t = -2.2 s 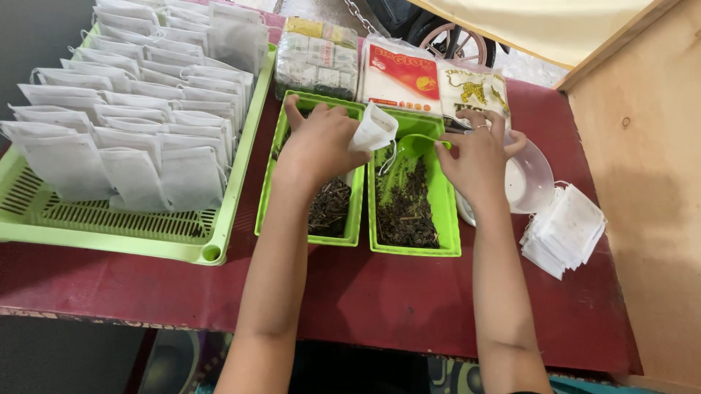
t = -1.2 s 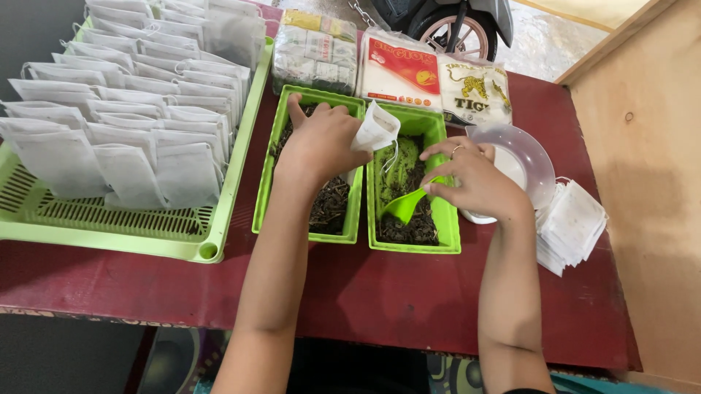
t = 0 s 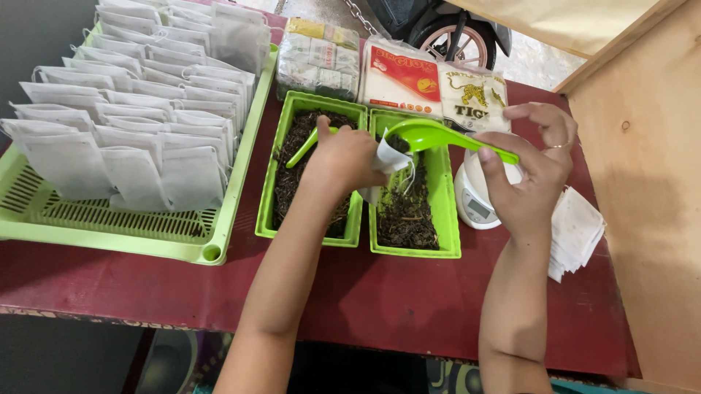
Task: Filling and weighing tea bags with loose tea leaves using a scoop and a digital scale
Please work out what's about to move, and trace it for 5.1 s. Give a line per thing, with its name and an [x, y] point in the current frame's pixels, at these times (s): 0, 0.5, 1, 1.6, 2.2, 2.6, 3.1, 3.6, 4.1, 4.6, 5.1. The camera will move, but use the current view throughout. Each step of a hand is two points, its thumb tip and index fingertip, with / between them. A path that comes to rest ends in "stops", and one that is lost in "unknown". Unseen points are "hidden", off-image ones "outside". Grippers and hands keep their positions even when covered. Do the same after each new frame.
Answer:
green plastic scoop: [436, 135] [441, 141] [406, 200] [402, 204] stops
white drawstring tea bag: [386, 163] [368, 141] [372, 139] [411, 156] [417, 136] [431, 148] [429, 120] [442, 109] [431, 116] [419, 132] [427, 143]
left hand: [385, 184]/[364, 169] [369, 161]/[350, 157] [373, 163]/[353, 147] [414, 193]/[398, 159] [402, 161]/[394, 147] [408, 188]/[404, 143] [410, 167]/[408, 143] [398, 152]/[392, 154] [410, 159]/[401, 144] [403, 159]/[388, 139] [401, 174]/[391, 152]
right hand: [486, 143]/[478, 135] [487, 136]/[486, 133] [436, 194]/[448, 195] [415, 155]/[421, 152] [440, 145]/[440, 130] [447, 146]/[446, 132] [414, 168]/[415, 140] [421, 155]/[424, 134] [423, 161]/[422, 143] [408, 162]/[406, 144] [437, 147]/[434, 125]

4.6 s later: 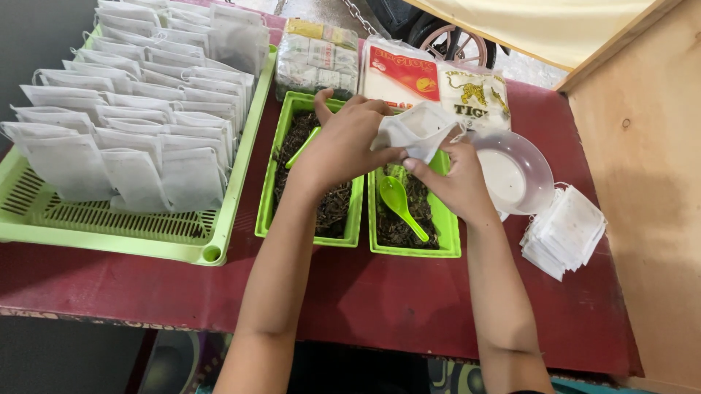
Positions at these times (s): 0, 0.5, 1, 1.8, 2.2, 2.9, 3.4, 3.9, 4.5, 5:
green plastic scoop: [399, 202] [399, 202] [399, 202] [399, 202] [399, 202] [399, 202] [399, 202] [399, 202] [405, 197] [406, 179]
white drawstring tea bag: [417, 131] [424, 142] [428, 165] [427, 162] [410, 160] [414, 158] [420, 154] [408, 136] stops
left hand: [401, 158]/[386, 139] [399, 173]/[389, 152] [410, 181]/[413, 152] [419, 153]/[413, 136] [404, 143]/[409, 136] [407, 144]/[405, 140] [425, 182]/[424, 142] [386, 170]/[380, 145] [383, 166]/[378, 140] [377, 165]/[376, 138]
right hand: [406, 161]/[404, 143] [434, 146]/[432, 124] [415, 166]/[431, 151] [420, 155]/[440, 154] [434, 153]/[423, 130] [428, 149]/[440, 145] [439, 151]/[445, 146] [422, 186]/[434, 177] [422, 202]/[434, 202] [427, 164]/[432, 158]

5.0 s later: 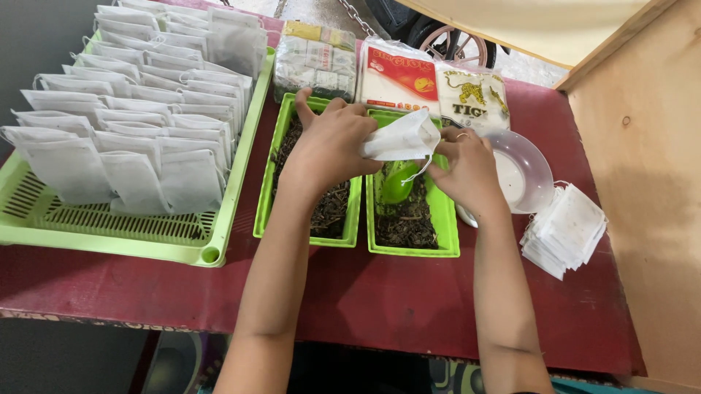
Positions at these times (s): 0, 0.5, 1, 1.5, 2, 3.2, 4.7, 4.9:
green plastic scoop: [402, 180] [399, 201] [412, 189] [443, 147] [436, 132] [396, 203] [440, 129] [462, 119]
white drawstring tea bag: [401, 138] [397, 137] [390, 138] [365, 146] [392, 147] [381, 137] [390, 149] [381, 140]
left hand: [374, 165]/[373, 138] [369, 162]/[366, 136] [363, 162]/[358, 139] [326, 152]/[326, 159] [376, 183]/[357, 172] [369, 165]/[346, 151] [384, 184]/[361, 174] [372, 173]/[347, 168]
right hand: [425, 164]/[429, 158] [404, 182]/[407, 177] [430, 163]/[440, 167] [484, 128]/[487, 134] [473, 139]/[472, 134] [400, 181]/[408, 181] [483, 150]/[480, 137] [516, 117]/[512, 120]

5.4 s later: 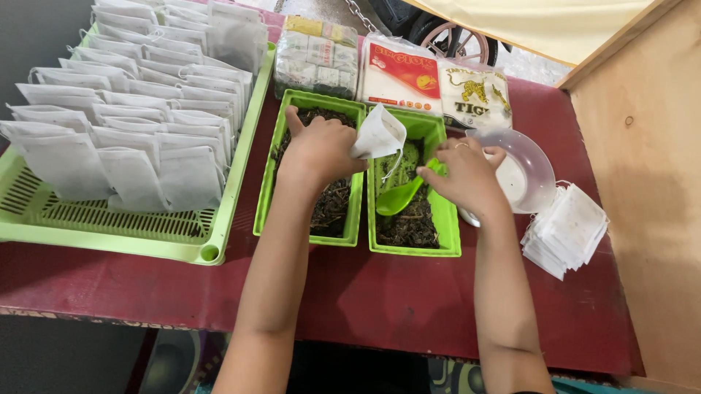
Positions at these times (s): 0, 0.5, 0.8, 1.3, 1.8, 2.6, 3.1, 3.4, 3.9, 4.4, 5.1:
white drawstring tea bag: [378, 135] [387, 137] [407, 136] [425, 144] [423, 135] [438, 123] [432, 135] [433, 147] [429, 143] [422, 158] [428, 153]
left hand: [365, 160]/[347, 147] [371, 163]/[356, 149] [395, 166]/[378, 151] [404, 177]/[394, 141] [406, 161]/[400, 148] [411, 163]/[404, 143] [409, 171]/[397, 151] [413, 172]/[407, 154] [401, 173]/[393, 154] [411, 152]/[416, 142] [412, 171]/[409, 153]
right hand: [422, 171]/[432, 170] [420, 180]/[422, 166] [407, 158]/[419, 153] [435, 139]/[434, 132] [444, 136]/[447, 137] [421, 146]/[420, 125] [431, 145]/[439, 125] [431, 142]/[436, 116] [435, 145]/[438, 130] [422, 157]/[426, 150] [416, 155]/[417, 148]

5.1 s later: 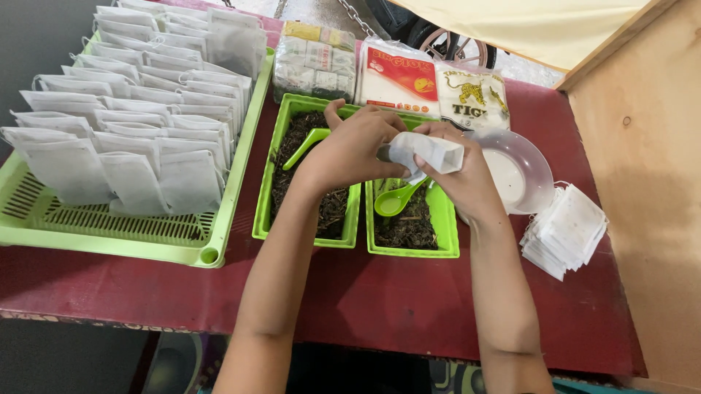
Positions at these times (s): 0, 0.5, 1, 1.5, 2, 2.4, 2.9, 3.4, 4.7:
white drawstring tea bag: [423, 154] [426, 127] [420, 139] [411, 129] [407, 126] [445, 107] [525, 116] [520, 139] [518, 135]
left hand: [408, 172]/[405, 154] [413, 160]/[402, 149] [408, 149]/[406, 143] [387, 138]/[383, 136] [376, 123]/[377, 124] [409, 99]/[412, 109] [486, 109]/[490, 112] [497, 131]/[496, 129] [502, 130]/[497, 126]
right hand: [411, 156]/[412, 149] [425, 156]/[427, 148] [422, 141]/[421, 135] [428, 135]/[425, 133] [425, 131]/[430, 129] [457, 115]/[459, 116] [538, 127]/[538, 123] [539, 150]/[540, 147] [537, 145]/[541, 141]

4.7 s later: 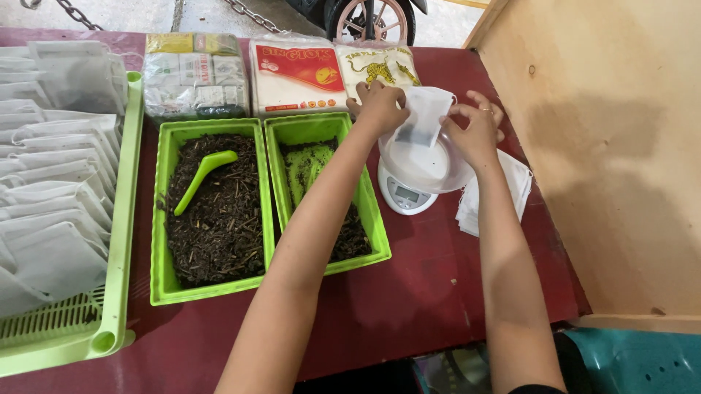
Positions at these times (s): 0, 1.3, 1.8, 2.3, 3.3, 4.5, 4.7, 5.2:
white drawstring tea bag: [422, 116] [185, 56] [76, 74] [82, 76] [75, 84] stops
white drawstring tea bag: [515, 184] [515, 184] [515, 184] [515, 184] [515, 184] [489, 185] [486, 184] [482, 140]
left hand: [408, 111]/[403, 107] [137, 48]/[131, 48] [10, 73]/[8, 79] [34, 109]/[33, 96] [152, 79]/[150, 76] [480, 150]/[480, 145] [475, 150]/[476, 143] [479, 133]/[474, 128]
right hand: [444, 121]/[447, 115] [191, 58]/[208, 55] [87, 85]/[97, 83] [92, 101]/[97, 98] [187, 82]/[189, 78] [493, 167]/[492, 162] [485, 164]/[487, 162] [481, 121]/[484, 119]

